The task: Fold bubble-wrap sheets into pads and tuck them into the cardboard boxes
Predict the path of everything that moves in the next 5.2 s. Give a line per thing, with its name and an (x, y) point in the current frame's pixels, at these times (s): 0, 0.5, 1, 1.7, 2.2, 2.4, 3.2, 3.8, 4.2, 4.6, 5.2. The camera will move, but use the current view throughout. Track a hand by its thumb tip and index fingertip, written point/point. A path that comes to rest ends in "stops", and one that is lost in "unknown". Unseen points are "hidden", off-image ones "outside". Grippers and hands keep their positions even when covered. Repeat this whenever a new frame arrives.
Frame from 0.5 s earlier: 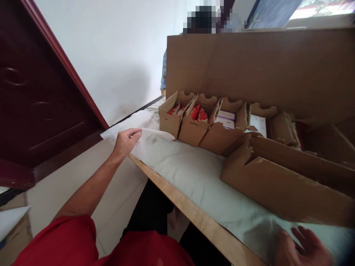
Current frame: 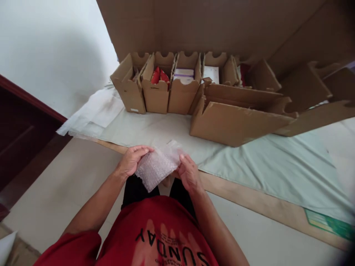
bubble-wrap sheet: (159, 166) (165, 149) (173, 146) (167, 141) (165, 145) (166, 144) (164, 142) (162, 142) (164, 142) (164, 146) (154, 152)
left hand: (150, 149)/(152, 150) (166, 158)/(163, 147) (153, 135)/(155, 131) (163, 144)/(167, 136) (166, 134)/(167, 124) (164, 135)/(163, 125) (158, 144)/(157, 132) (161, 161)/(163, 149) (158, 161)/(162, 150) (153, 160)/(160, 151) (139, 177)/(137, 171)
right hand: (179, 153)/(174, 151) (172, 157)/(160, 158) (187, 137)/(184, 131) (183, 149)/(182, 142) (172, 130)/(167, 123) (171, 130)/(174, 123) (170, 129)/(174, 122) (170, 128)/(173, 122) (173, 128)/(173, 122) (173, 152)/(173, 144) (157, 181)/(154, 170)

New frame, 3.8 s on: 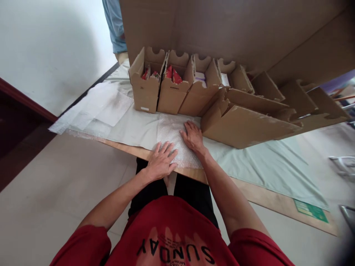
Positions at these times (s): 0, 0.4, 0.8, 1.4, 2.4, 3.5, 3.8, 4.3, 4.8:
bubble-wrap sheet: (175, 143) (177, 144) (179, 148) (172, 155) (180, 155) (180, 152) (179, 149) stops
left hand: (176, 164)/(177, 151) (174, 163)/(176, 152) (168, 162)/(174, 153) (159, 182)/(153, 175) (155, 167)/(147, 159) (153, 155)/(153, 157) (154, 151)/(153, 150) (153, 147)/(150, 150) (152, 147)/(151, 147)
right hand: (182, 130)/(184, 123) (186, 130)/(184, 124) (189, 155)/(187, 146) (175, 185)/(172, 174) (212, 166)/(207, 166) (205, 173)/(202, 156) (203, 158)/(198, 160) (206, 155)/(203, 157) (203, 150)/(202, 148)

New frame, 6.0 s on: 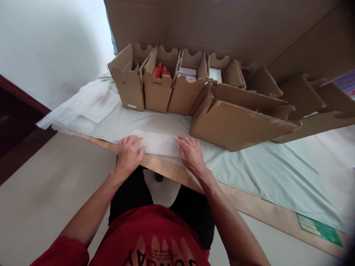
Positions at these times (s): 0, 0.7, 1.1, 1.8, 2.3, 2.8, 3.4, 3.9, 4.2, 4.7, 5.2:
bubble-wrap sheet: (160, 145) (162, 148) (172, 153) (168, 147) (167, 144) (166, 142) (167, 142) (167, 146) (168, 149) (166, 147) (174, 155)
left hand: (144, 147)/(145, 140) (136, 134)/(138, 132) (154, 145)/(164, 138) (159, 160)/(162, 161) (157, 154)/(156, 141) (159, 161)/(164, 153) (157, 156)/(163, 152) (158, 155)/(161, 157) (158, 148)/(157, 151) (159, 143)/(158, 145) (171, 161)/(172, 152)
right hand: (180, 146)/(174, 142) (182, 155)/(183, 154) (180, 165)/(184, 150) (194, 158)/(187, 152) (173, 150)/(175, 140) (173, 150)/(175, 138) (174, 149)/(175, 137) (175, 157)/(169, 155) (175, 153)/(173, 152) (167, 147)/(167, 138) (178, 155)/(179, 154)

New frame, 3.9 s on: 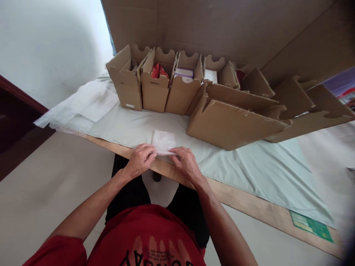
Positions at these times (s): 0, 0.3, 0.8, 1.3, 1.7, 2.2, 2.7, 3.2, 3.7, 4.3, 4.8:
cardboard box with red and yellow snack bag: (235, 117) (235, 117) (235, 117) (235, 117) (235, 117) (242, 119) (240, 117) (241, 116) (232, 127) (224, 132) (226, 128)
bubble-wrap sheet: (164, 144) (164, 147) (163, 145) (170, 153) (189, 159) (344, 65) (217, 107) (221, 103) (221, 103) (203, 113) (306, 126)
left hand: (155, 153)/(157, 155) (155, 146)/(154, 149) (156, 142)/(155, 144) (167, 158)/(168, 150) (181, 162)/(185, 155) (212, 113)/(219, 112) (208, 121)/(218, 121) (202, 119)/(198, 103) unknown
right hand: (171, 155)/(166, 153) (171, 151)/(169, 150) (164, 146)/(164, 137) (174, 152)/(175, 151) (194, 158)/(190, 161) (325, 79)/(334, 81) (222, 109)/(215, 111) (314, 115)/(305, 115) (256, 137)/(252, 130) (218, 119)/(205, 114) (283, 115)/(272, 119)

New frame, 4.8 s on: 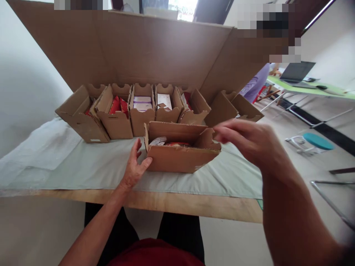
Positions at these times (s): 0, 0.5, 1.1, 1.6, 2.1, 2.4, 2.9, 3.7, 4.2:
cardboard box with red and yellow snack bag: (179, 149) (173, 138) (184, 145) (214, 161) (224, 135) (225, 135) (213, 109) stops
cardboard box with red and white packets: (194, 106) (194, 106) (194, 106) (194, 106) (194, 106) (194, 106) (194, 106) (191, 113) (231, 163)
left hand: (150, 157)/(139, 138) (148, 151)/(143, 134) (154, 162)/(141, 138) (192, 184)/(180, 162) (207, 162)/(195, 144) (207, 168)/(200, 148) (192, 183)/(196, 173) (167, 197)/(174, 190) (167, 175)/(168, 159)
right hand: (209, 133)/(206, 135) (203, 151)/(197, 143) (215, 152)/(207, 143) (249, 151)/(232, 145) (254, 134)/(237, 126) (221, 154)/(225, 146) (215, 144)/(216, 142) (194, 120)/(190, 114) (269, 191)/(265, 178)

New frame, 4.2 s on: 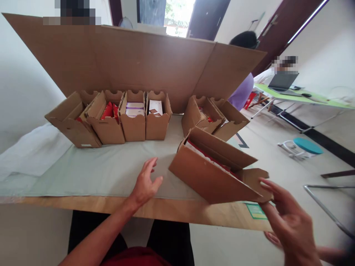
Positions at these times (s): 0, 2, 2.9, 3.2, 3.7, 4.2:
cardboard box with red and white packets: (217, 167) (189, 134) stops
long bubble-wrap sheet: hidden (13, 161) (148, 184) (152, 177) (144, 192) (141, 190)
left hand: (156, 180)/(157, 164) outside/(10, 155) (111, 185)/(119, 179) (124, 185)/(131, 167) (125, 195)/(127, 198) (115, 189)/(114, 175)
right hand: (251, 194)/(248, 181) (152, 182)/(155, 169) (178, 182)/(179, 179) (180, 187)/(176, 188) (197, 194)/(188, 190) (170, 187)/(174, 175)

